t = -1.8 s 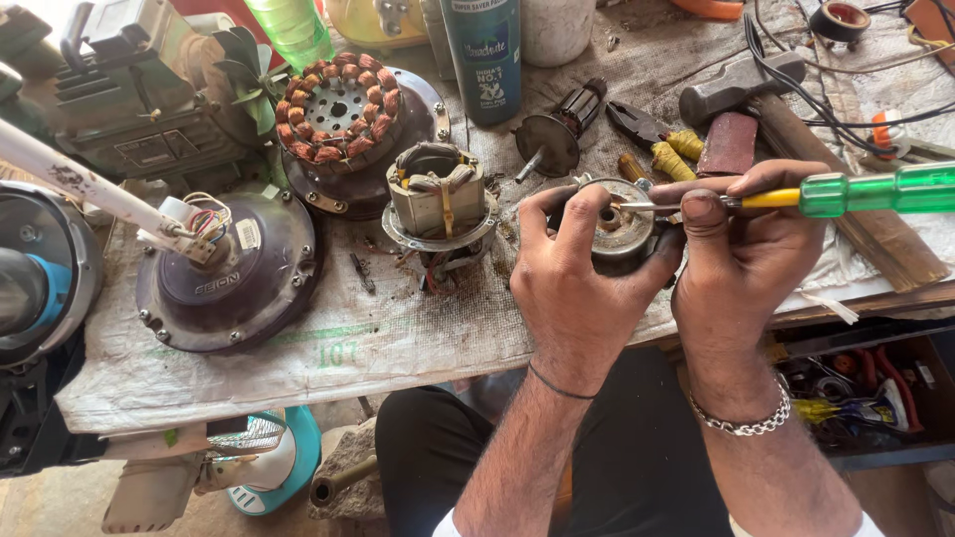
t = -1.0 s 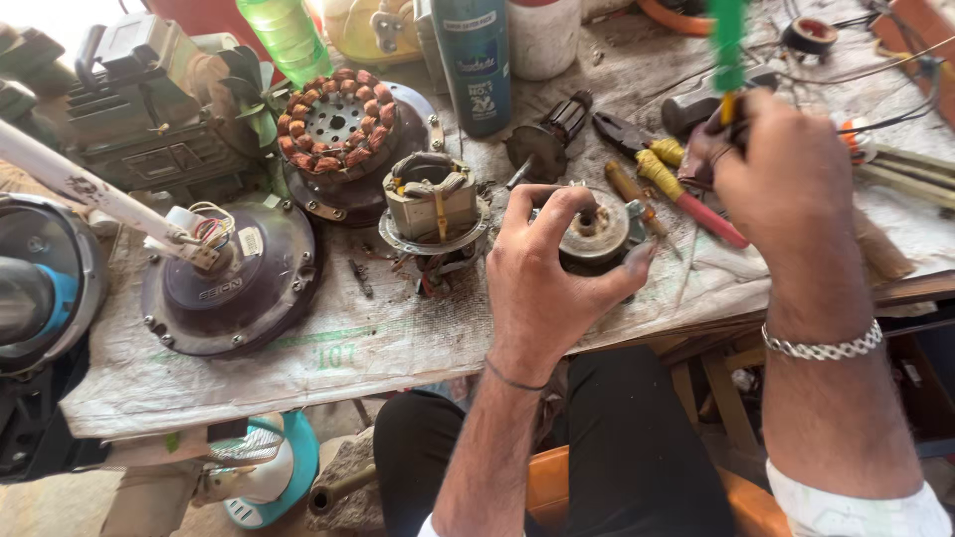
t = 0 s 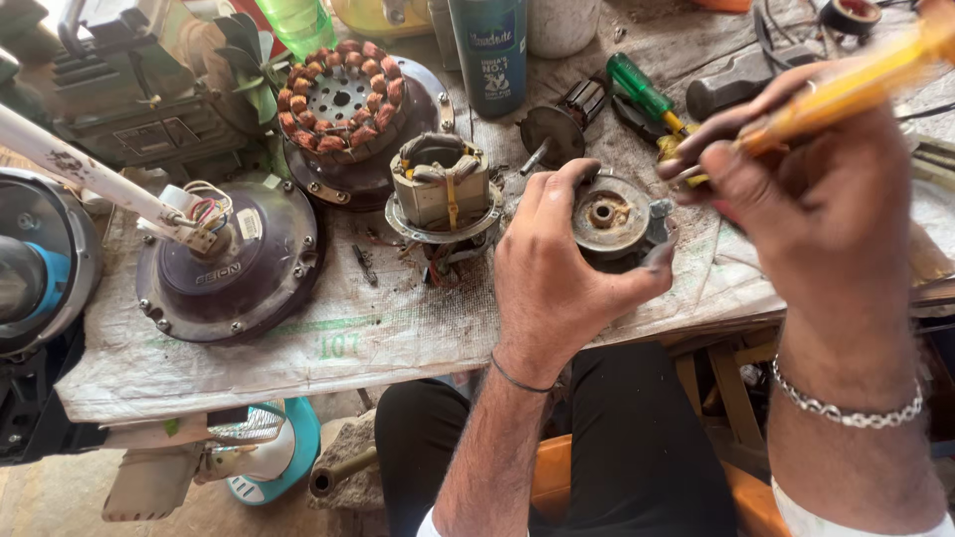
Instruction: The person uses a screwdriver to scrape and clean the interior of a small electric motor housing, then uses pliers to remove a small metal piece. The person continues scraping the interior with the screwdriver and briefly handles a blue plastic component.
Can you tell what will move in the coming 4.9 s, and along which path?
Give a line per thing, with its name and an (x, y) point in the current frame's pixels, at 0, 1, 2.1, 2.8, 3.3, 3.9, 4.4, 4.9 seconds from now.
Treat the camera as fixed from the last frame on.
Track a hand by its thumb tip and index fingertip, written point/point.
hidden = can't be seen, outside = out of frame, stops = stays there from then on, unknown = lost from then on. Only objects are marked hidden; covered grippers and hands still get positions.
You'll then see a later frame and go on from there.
yellow tester screwdriver: (821, 101) (726, 218) (756, 125) (805, 146) (776, 165) (768, 174) (769, 193) (745, 173)
left hand: (668, 252)/(587, 165) (668, 239)/(594, 168) (673, 242)/(596, 169) (679, 237)/(596, 166) (684, 248)/(600, 165) (679, 245)/(599, 166) (677, 244)/(598, 169) (686, 244)/(598, 165)
right hand: (716, 155)/(743, 120) (639, 197)/(681, 173) (661, 175)/(698, 144) (698, 170)/(751, 137) (673, 192)/(718, 154) (670, 194)/(700, 168) (666, 203)/(715, 188) (661, 184)/(688, 173)

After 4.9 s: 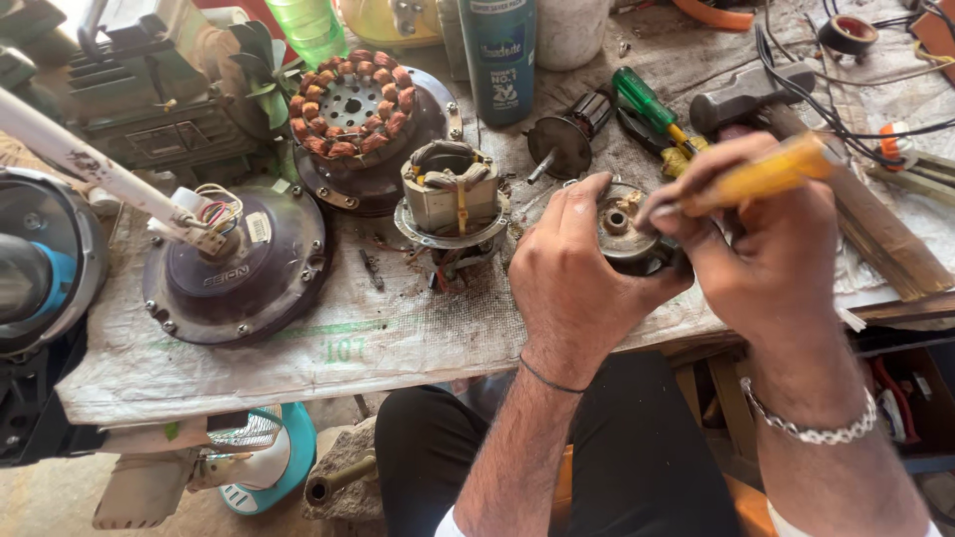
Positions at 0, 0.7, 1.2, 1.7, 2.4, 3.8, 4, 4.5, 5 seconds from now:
yellow tester screwdriver: (742, 182) (767, 103) (645, 193) (617, 185) (832, 70) (766, 242) (758, 243) (770, 212) (759, 236)
left hand: (685, 251)/(601, 174) (691, 252)/(601, 179) (693, 255)/(560, 138) (686, 249)/(556, 142) (698, 251)/(555, 142) (689, 239)/(593, 180) stops
right hand: (661, 193)/(687, 183) (687, 170)/(699, 139) (656, 223)/(613, 188) (668, 193)/(640, 171) (747, 69)/(743, 107) (671, 249)/(682, 217) (667, 235)/(688, 216) (673, 220)/(687, 206) (656, 222)/(670, 204)

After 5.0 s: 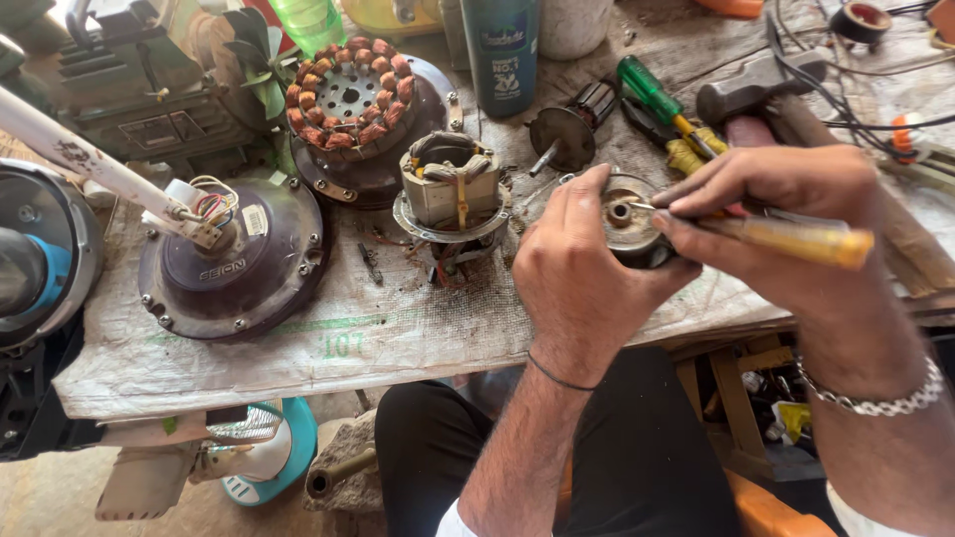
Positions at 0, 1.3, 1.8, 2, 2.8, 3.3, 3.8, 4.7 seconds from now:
round metal motor housing: (628, 222) (631, 216) (630, 215) (631, 217) (633, 217) (631, 215) (636, 211) (637, 204)
yellow tester screwdriver: (776, 236) (728, 279) (761, 264) (745, 227) (650, 223) (629, 217) (643, 221) (640, 214)
left hand: (690, 244)/(602, 170) (677, 226)/(570, 153) (716, 246)/(568, 157) (723, 244)/(571, 156) (706, 227)/(603, 173) (685, 218)/(601, 173) (674, 215)/(597, 165) (661, 200)/(596, 166)
right hand: (667, 220)/(682, 202) (657, 265)/(663, 238) (688, 263)/(706, 231) (682, 246)/(724, 185) (707, 265)/(675, 218) (677, 265)/(656, 223) (701, 279)/(692, 238) (687, 262)/(668, 215)

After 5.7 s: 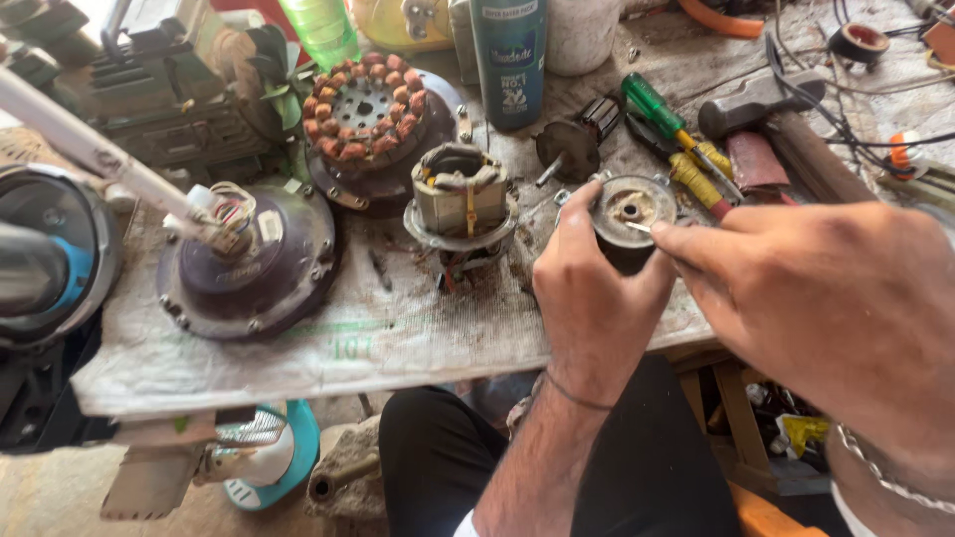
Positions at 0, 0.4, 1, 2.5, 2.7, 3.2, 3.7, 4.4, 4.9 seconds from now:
yellow tester screwdriver: (640, 227) (626, 225) hidden (653, 217) (711, 248) (620, 220) (691, 239) (705, 238) (673, 235)
left hand: (667, 229)/(597, 181) (664, 228)/(574, 160) (643, 215)/(622, 159) (680, 242)/(617, 163) (683, 259)/(604, 165) (636, 214)/(590, 173) (722, 236)/(592, 177) (699, 221)/(590, 181) (682, 227)/(604, 173)
right hand: (693, 276)/(682, 242) (675, 263)/(656, 236) (678, 260)/(668, 261) (693, 254)/(682, 245) (706, 261)/(674, 226) (662, 253)/(650, 243) (713, 267)/(687, 233) (701, 258)/(681, 254) (674, 256)/(651, 226)

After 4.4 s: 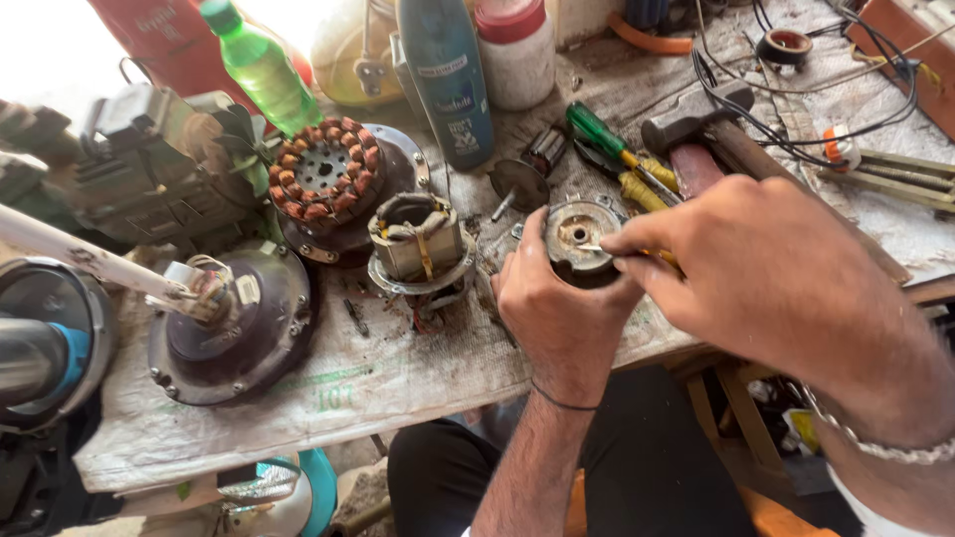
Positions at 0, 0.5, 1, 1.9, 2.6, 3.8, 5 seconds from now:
round metal motor housing: (582, 242) (588, 240) (588, 240) (584, 241) (593, 239) (589, 239) (559, 183)
yellow tester screwdriver: (657, 257) (633, 266) (603, 263) (672, 258) (671, 221) (587, 238) (734, 307)
left hand: (646, 243)/(541, 214) (631, 249)/(550, 207) (611, 244)/(544, 209) (661, 248)/(544, 217) (674, 252)/(547, 216) (673, 251)/(546, 217) (571, 196)/(608, 137)
right hand: (655, 276)/(638, 273) (626, 278)/(604, 251) (636, 272)/(640, 273) (649, 258)/(635, 234) (668, 233)/(656, 203) (697, 221)/(711, 218) (695, 226)/(708, 184)

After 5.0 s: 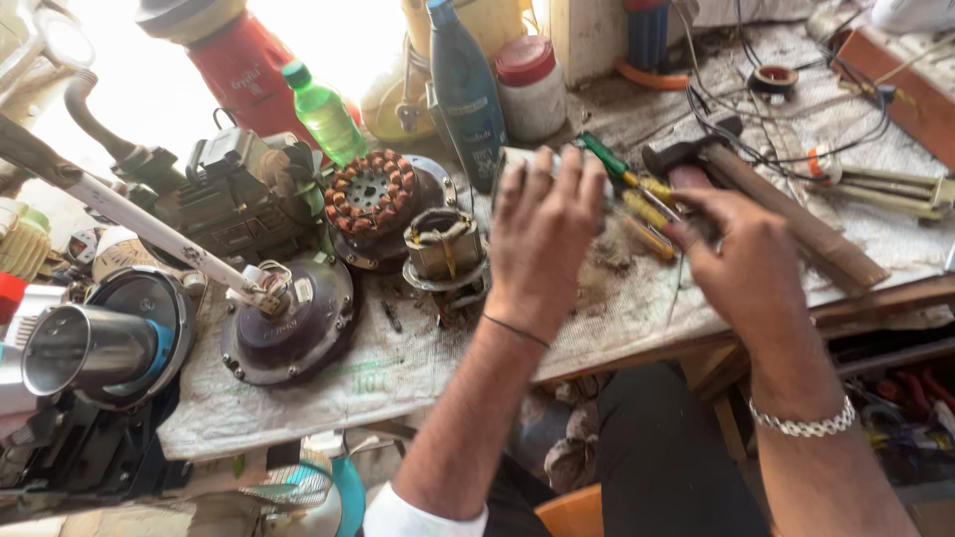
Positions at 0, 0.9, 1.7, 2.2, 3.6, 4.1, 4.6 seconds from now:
round metal motor housing: (549, 186) (554, 189) (556, 190) (550, 196) (526, 151) (520, 156) (533, 167)
pliers with yellow and red handles: (640, 200) (649, 205) (648, 178) (649, 174) (664, 238) (762, 255) (650, 290)
left hand: (560, 198)/(587, 148) (552, 211)/(585, 153) (547, 212)/(588, 154) (543, 210)/(580, 152) (495, 187)/(544, 101) (506, 187)/(534, 100) (539, 204)/(536, 128)
right hand: (671, 225)/(681, 189) (660, 249)/(668, 199) (655, 194)/(681, 163) (668, 186)/(690, 178) (585, 268)/(588, 252) (643, 265)/(641, 262) (612, 336)/(607, 306)

